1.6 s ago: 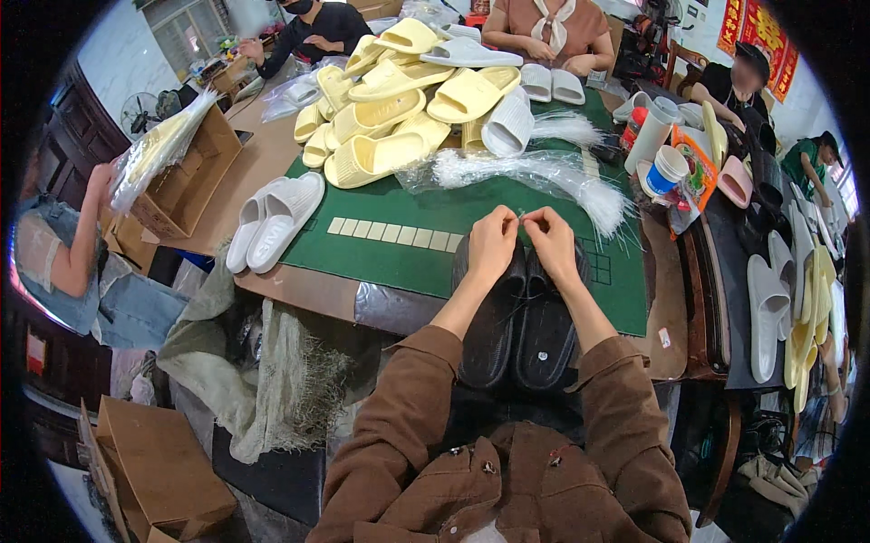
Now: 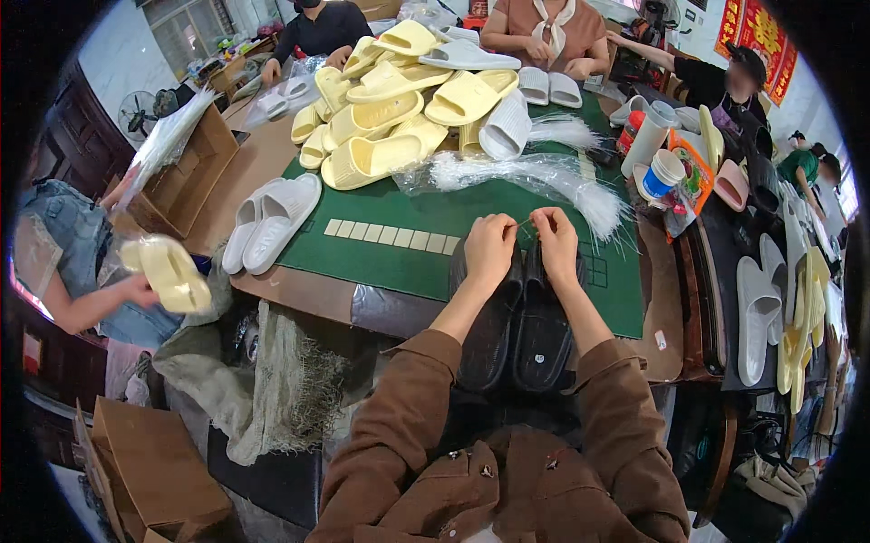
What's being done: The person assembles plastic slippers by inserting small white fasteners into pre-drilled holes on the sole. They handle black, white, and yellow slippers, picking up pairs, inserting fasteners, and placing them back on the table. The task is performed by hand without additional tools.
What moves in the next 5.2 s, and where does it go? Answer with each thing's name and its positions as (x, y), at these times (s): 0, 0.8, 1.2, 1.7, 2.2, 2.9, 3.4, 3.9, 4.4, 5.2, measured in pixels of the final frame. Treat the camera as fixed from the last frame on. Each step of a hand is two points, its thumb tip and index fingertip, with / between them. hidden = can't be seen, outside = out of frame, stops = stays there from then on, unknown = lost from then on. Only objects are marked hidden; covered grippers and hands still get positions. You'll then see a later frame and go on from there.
pair of black slippers: (517, 318) (517, 318) (517, 318) (517, 318) (512, 299) (350, 271) (278, 248) stops
pair of light grey slippers: (761, 310) (761, 310) (761, 310) (761, 310) (750, 304) (755, 340) (750, 329) (577, 328) (534, 307) (511, 315)
left hand: (514, 226)/(511, 226) (511, 227)/(511, 229) (514, 227)/(515, 229) (514, 219)/(523, 210) (521, 334)/(518, 294) (342, 277)/(351, 258) (269, 254)/(270, 234) (404, 271)/(410, 247) (485, 317)/(491, 277) (463, 303)/(476, 258)
right hand: (536, 213)/(534, 216) (564, 201)/(556, 205) (682, 193)/(675, 194) (836, 324)/(838, 317) (763, 292)/(770, 278) (767, 324)/(764, 311) (767, 313)/(765, 308) (609, 310)/(608, 288) (591, 285)/(594, 275) (569, 313)/(577, 276)

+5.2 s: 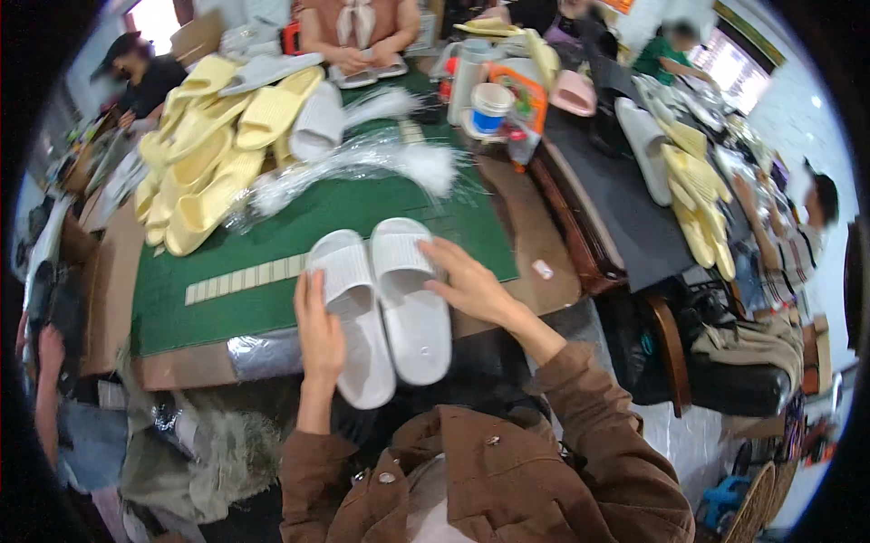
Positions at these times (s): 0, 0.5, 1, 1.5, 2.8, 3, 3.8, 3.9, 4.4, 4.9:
pair of light grey slippers: (382, 307) (386, 307) (387, 307) (389, 307) (366, 314) (366, 314) (301, 310) (296, 309) (277, 315) (167, 307)
pair of yellow slippers: (691, 160) (691, 160) (682, 164) (641, 190) (586, 195) (525, 239) (447, 272) (439, 272) (426, 279) (430, 278)
left hand: (325, 318)/(319, 270) (378, 288)/(368, 255) (374, 288)/(367, 259) (376, 289)/(367, 257) (390, 290)/(380, 257) (390, 289)/(381, 255) (299, 286)/(285, 259) (288, 287)/(274, 258) (370, 345)/(348, 299) (183, 345)/(172, 321)
right hand: (432, 284)/(426, 244) (675, 192)/(661, 187) (683, 165)/(685, 171) (628, 200)/(631, 206) (596, 195)/(593, 175) (522, 233)/(521, 213) (422, 257)/(441, 261) (414, 264)/(427, 257) (437, 270)/(440, 250) (488, 239)/(470, 233)

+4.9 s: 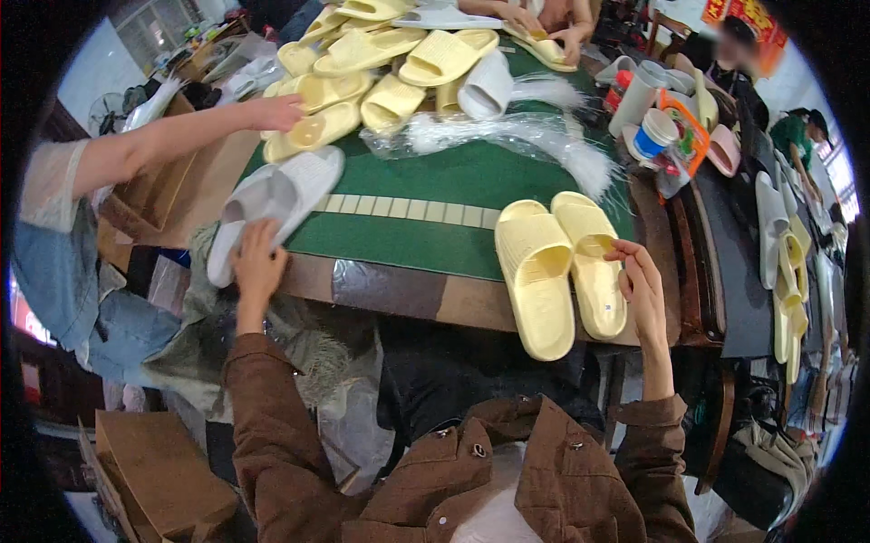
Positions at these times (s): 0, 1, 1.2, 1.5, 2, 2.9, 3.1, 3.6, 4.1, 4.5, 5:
pair of yellow slippers: (563, 271) (497, 282) stops
thin white plastic fastener: hidden hidden hidden hidden (495, 194) hidden hidden hidden (717, 310) (703, 271) (528, 291)
left hand: (276, 249)/(272, 222) (463, 251)/(461, 226) (468, 250)/(466, 226) (468, 244)/(466, 223) (488, 196)/(485, 194) (482, 204)/(483, 198) (490, 200)/(490, 184) (476, 195)/(488, 187) (580, 382)/(602, 343) (459, 339)/(466, 334) (493, 289)/(483, 269)
right hand: (628, 257)/(612, 244) (608, 242)/(590, 226) (548, 194)/(531, 188) (495, 197)/(497, 196) (507, 195)/(509, 190) (546, 173)/(549, 176) (645, 163)/(642, 166) (770, 321)/(767, 317) (671, 294)/(630, 266) (696, 299)/(686, 271) (537, 296)/(534, 282)

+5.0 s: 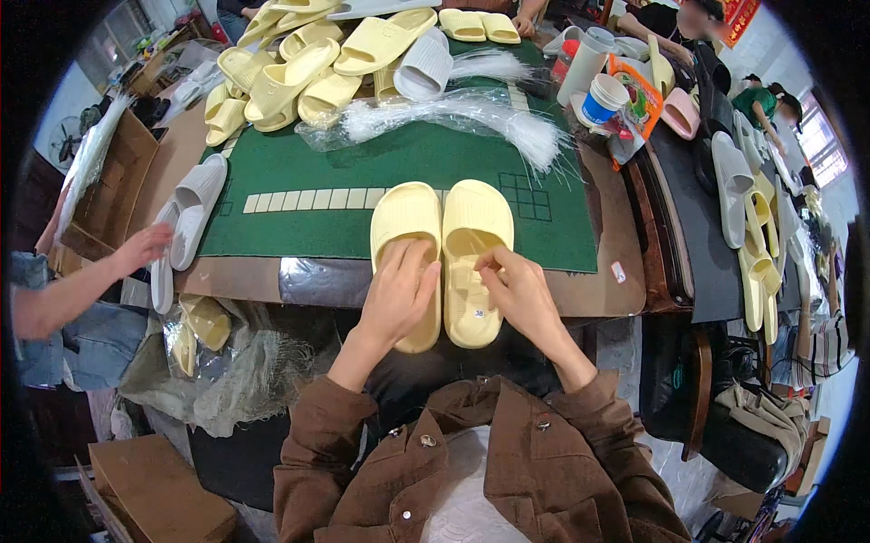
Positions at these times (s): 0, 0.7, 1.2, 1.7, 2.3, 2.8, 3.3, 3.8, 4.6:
thin white plastic fastener: (476, 269) hidden hidden hidden (419, 167) (431, 166) (425, 168) (426, 169) hidden
left hand: (438, 271)/(427, 251) (453, 247)/(428, 250) (455, 240)/(430, 230) (462, 237)/(430, 240) (415, 176)/(415, 172) (422, 169)/(424, 172) (419, 167)/(420, 171) (419, 170)/(421, 175) (414, 178)/(413, 162)
right hand: (486, 273)/(482, 259) (452, 255)/(454, 244) (456, 177)/(461, 173) (409, 180)/(410, 179) (432, 164)/(431, 161) (439, 164)/(440, 154) (436, 172)/(434, 168) (435, 174)/(432, 169) (449, 176)/(446, 158)

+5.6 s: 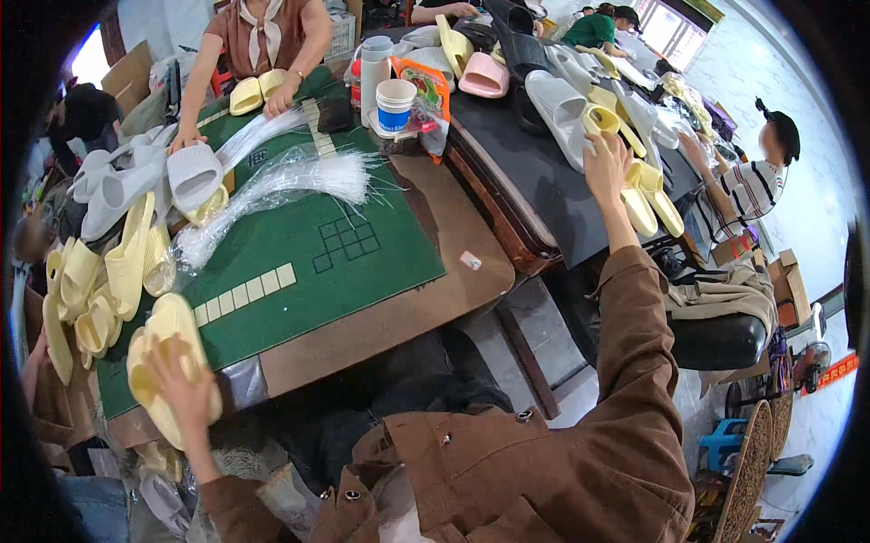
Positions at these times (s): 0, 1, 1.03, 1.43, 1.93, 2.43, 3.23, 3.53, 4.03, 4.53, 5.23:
pair of yellow slippers: (174, 369) (124, 389) stops
pair of light grey slippers: (561, 115) (391, 240) (378, 253) (329, 302) (322, 316) (320, 326) stops
left hand: (195, 372)/(174, 335) (227, 376)/(211, 344) (251, 375)/(234, 340) (301, 352)/(251, 318) (264, 338)/(255, 292) (270, 288)/(264, 267) (280, 248)/(279, 250) (266, 250)/(265, 250) (285, 256)/(286, 254) (283, 257)/(281, 253) (266, 271)/(274, 259)
right hand: (586, 150)/(587, 135) (418, 308)/(391, 297) (387, 335)/(356, 327) (339, 350)/(320, 335) (341, 316)/(340, 299) (338, 309)/(335, 311) (293, 245)/(296, 245) (305, 242)/(303, 243) (315, 238)/(310, 232) (317, 249)/(312, 246) (479, 193)/(478, 179)

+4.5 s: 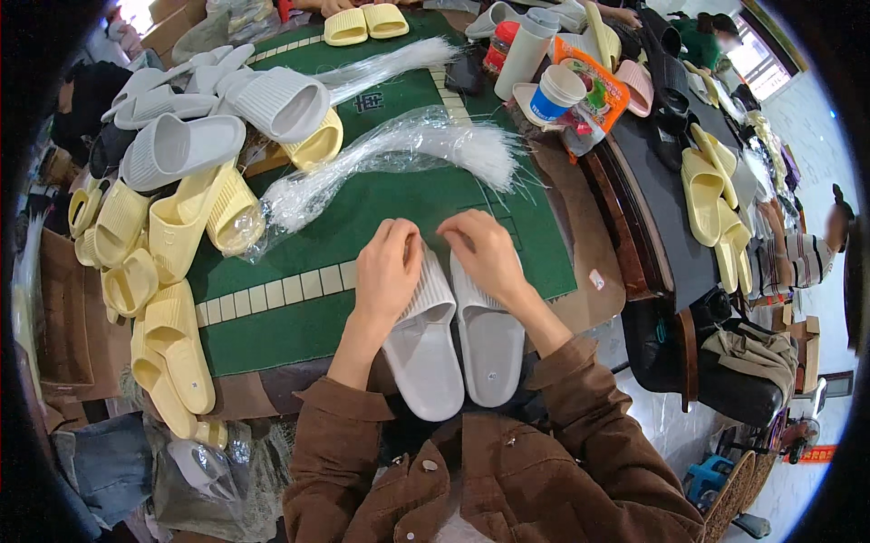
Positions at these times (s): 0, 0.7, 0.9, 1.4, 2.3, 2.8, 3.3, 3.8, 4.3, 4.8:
pair of light grey slippers: (454, 329) (449, 323) (463, 318) (448, 314) (203, 345) (195, 354) stops
pair of yellow slippers: (707, 185) (707, 185) (702, 185) (704, 169) (429, 308) (430, 317) (424, 318) (436, 321) (433, 321) (414, 325)
pair of yellow slippers: (731, 247) (731, 247) (731, 247) (731, 247) (731, 247) (731, 247) (731, 247) (727, 249) (698, 228) (577, 296)
left hand: (414, 239)/(412, 234) (391, 252)/(401, 238) (389, 283)/(394, 261) (481, 347)/(465, 319) (197, 341)/(191, 323) (325, 361)/(312, 330) (411, 321)/(395, 277) (426, 308)/(437, 271) (427, 307)/(434, 272) (410, 303)/(424, 266)
right hand: (454, 236)/(447, 231) (630, 226)/(633, 212) (712, 198)/(733, 184) (716, 171)/(725, 143) (440, 323)/(424, 277) (470, 263)/(460, 229) (467, 277)/(452, 242) (725, 246)/(734, 234) (702, 221)/(708, 212) (594, 277)/(589, 237)

